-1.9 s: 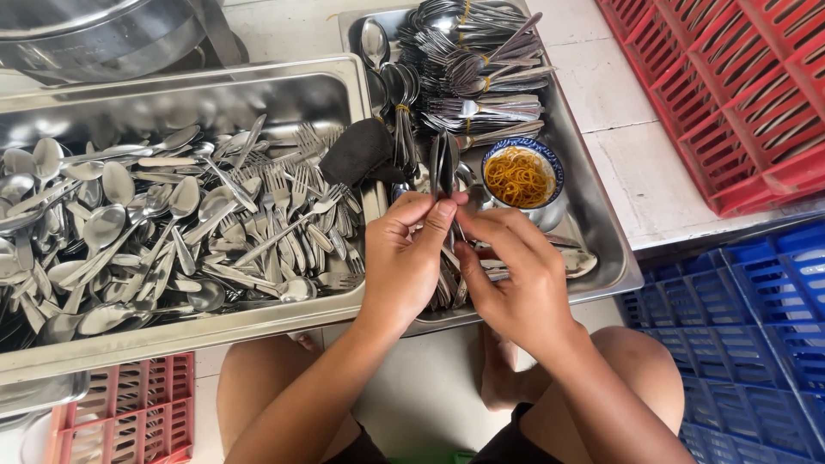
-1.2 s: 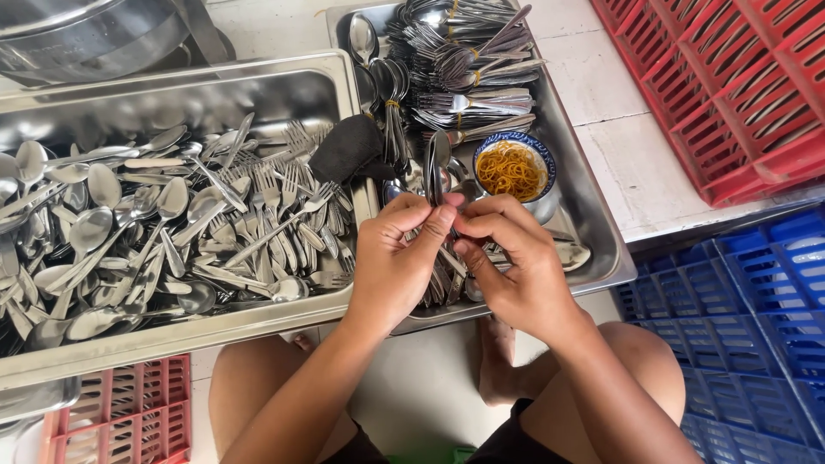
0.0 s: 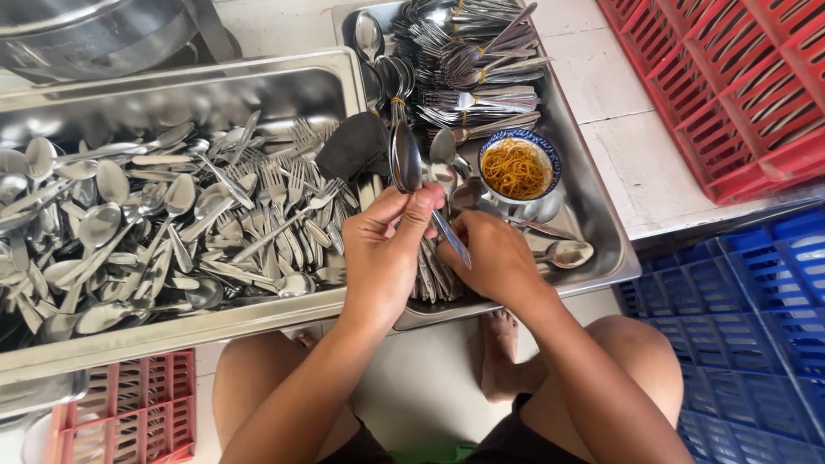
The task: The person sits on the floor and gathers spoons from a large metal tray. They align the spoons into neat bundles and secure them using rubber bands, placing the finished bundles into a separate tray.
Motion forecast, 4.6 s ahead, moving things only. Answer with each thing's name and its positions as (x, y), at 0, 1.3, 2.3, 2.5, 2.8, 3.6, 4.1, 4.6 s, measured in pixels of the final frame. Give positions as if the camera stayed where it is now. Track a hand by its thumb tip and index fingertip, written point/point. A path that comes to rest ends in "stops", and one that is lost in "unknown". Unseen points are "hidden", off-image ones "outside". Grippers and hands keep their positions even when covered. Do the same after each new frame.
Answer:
metal spoon: hidden hidden (452, 184) (474, 183) (449, 197) hidden hidden hidden
right hand: (446, 249)/(455, 238) (466, 204)/(449, 199) (466, 201)/(462, 199) (489, 199)/(484, 182) (462, 217)/(459, 202) (441, 227)/(439, 202) (446, 221)/(441, 212) (468, 206)/(454, 195)

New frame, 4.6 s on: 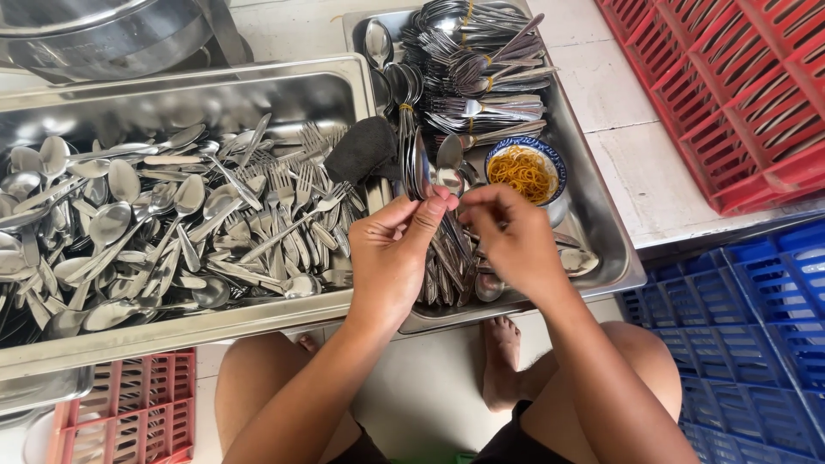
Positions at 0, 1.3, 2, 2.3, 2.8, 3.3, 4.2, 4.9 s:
right hand: (476, 210)/(463, 200) (461, 227)/(464, 214) (469, 215)/(459, 213) (454, 239)/(453, 239) (462, 247)/(460, 246) (473, 215)/(475, 222) (456, 224)/(453, 196) (456, 226)/(448, 198)

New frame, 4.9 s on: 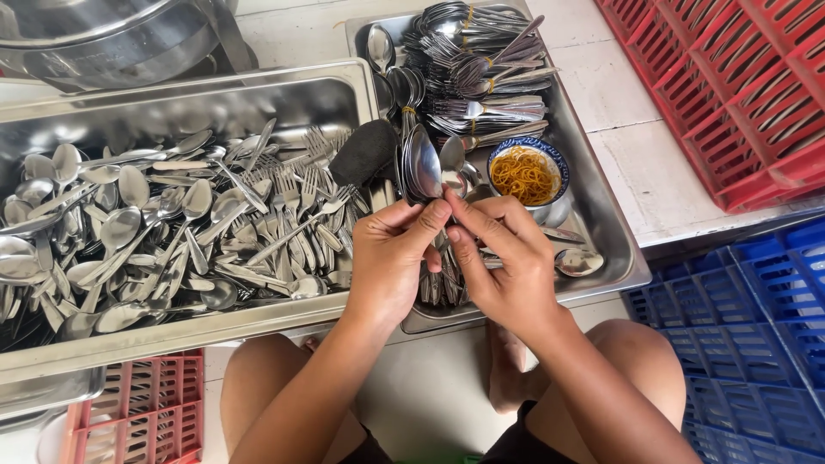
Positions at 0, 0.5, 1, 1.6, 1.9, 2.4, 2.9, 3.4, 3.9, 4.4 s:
bunch of metal spoons: (432, 198) (427, 198) (414, 187) (420, 198) (410, 195) (426, 195) (438, 201) (431, 205) (431, 205) (422, 200)
left hand: (448, 208)/(443, 195) (449, 195)/(443, 187) (422, 188)/(422, 183) (438, 197)/(436, 193) (419, 190)/(423, 198) (439, 194)/(438, 195) (456, 206)/(453, 195) (445, 199)/(444, 188) (440, 201)/(439, 192) (430, 198)/(432, 190)
right hand: (458, 224)/(450, 196) (453, 219)/(452, 199) (482, 197)/(463, 192) (421, 256)/(430, 248) (488, 196)/(489, 185) (452, 230)/(447, 182) (463, 230)/(457, 187) (458, 229)/(482, 164) (455, 239)/(456, 228) (450, 227)/(456, 227)

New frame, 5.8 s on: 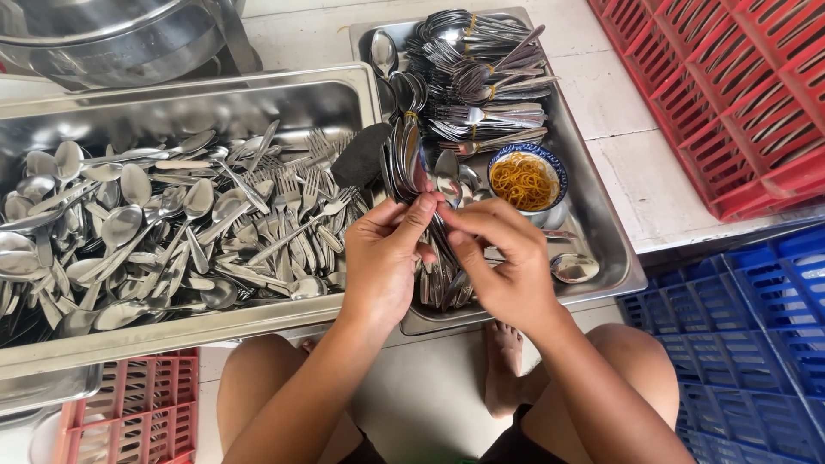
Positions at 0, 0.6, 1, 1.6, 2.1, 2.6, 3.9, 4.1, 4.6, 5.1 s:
bunch of metal spoons: (420, 201) (426, 205) (423, 203) (426, 207) (435, 208) (437, 220) (507, 264) (516, 261) (522, 232) (486, 211)
left hand: (434, 196)/(433, 191) (438, 202)/(436, 192) (433, 200)/(434, 196) (433, 205)/(435, 202) (450, 209)/(459, 206) (454, 219)/(473, 225) (509, 253)/(522, 287) (521, 255)/(527, 280) (516, 248)/(508, 285) (484, 216)/(487, 249)
right hand: (450, 225)/(438, 211) (460, 227)/(468, 232) (484, 192)/(483, 196) (450, 233)/(442, 212) (457, 233)/(455, 213) (462, 241)/(453, 214) (495, 210)/(499, 218) (492, 210)/(516, 209) (521, 190)/(512, 181) (544, 175)/(537, 170)

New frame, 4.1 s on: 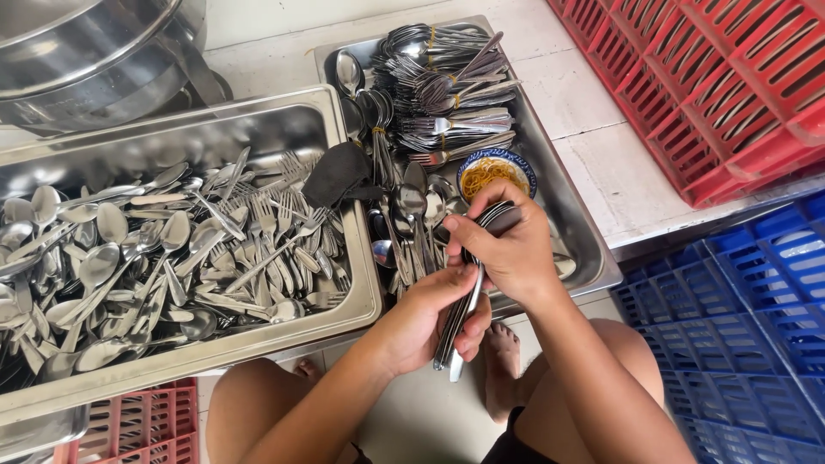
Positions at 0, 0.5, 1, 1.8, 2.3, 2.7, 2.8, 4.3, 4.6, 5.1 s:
bunch of metal spoons: (473, 271) (478, 242) (448, 222) (443, 221) (424, 223) (432, 227) (432, 226) (429, 238) (437, 239) (462, 265)
yellow rubber band: hidden hidden hidden (481, 168) (452, 224) (473, 215) (475, 208) hidden (513, 225) (492, 290)
left hand: (478, 264)/(488, 289) (476, 258)/(473, 295) (447, 227)/(453, 259) (444, 223)/(455, 248) (452, 227)/(453, 233) (458, 235)/(462, 238) (458, 237)/(462, 240) (432, 245)/(446, 268) (439, 252)/(457, 253) (456, 279)/(449, 288)
right hand: (444, 224)/(467, 221) (467, 202)/(462, 193) (503, 181)/(497, 177) (487, 160)/(489, 156) (456, 221)/(453, 225) (518, 207)/(490, 197) (510, 211)/(481, 185) (620, 247)/(576, 225) (528, 256)/(468, 165) (485, 320)/(514, 334)

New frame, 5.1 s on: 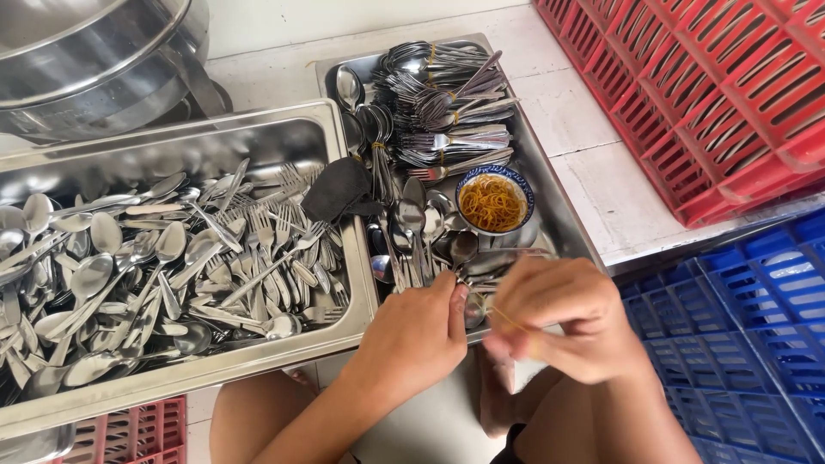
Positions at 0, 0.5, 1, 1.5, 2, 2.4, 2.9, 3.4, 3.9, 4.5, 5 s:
bunch of metal spoons: (464, 282) (417, 231) (427, 248) (460, 284) (415, 238) (459, 306) (455, 255) (433, 237) (439, 228) (439, 227) (431, 212)
yellow rubber band: (499, 313) (439, 251) (445, 283) (491, 286) (439, 257) (472, 286) (449, 260) (432, 233) (438, 225) (442, 230) (436, 216)
left hand: (459, 297)/(451, 305) (404, 244)/(403, 275) (414, 251)/(410, 293) (445, 303)/(436, 303) (403, 250)/(406, 274) (444, 301)/(411, 340) (442, 259)/(449, 283) (429, 238)/(442, 243) (439, 234)/(439, 225) (426, 234)/(435, 234) (427, 223)/(423, 233)
right hand: (492, 344)/(520, 357) (467, 270)/(515, 181) (475, 338)/(463, 345) (504, 327)/(484, 203) (468, 293)/(496, 177) (505, 261)/(462, 227) (471, 244)/(467, 234) (455, 247)/(445, 248) (448, 250)/(435, 265) (442, 259)/(431, 276) (434, 242)/(429, 245)

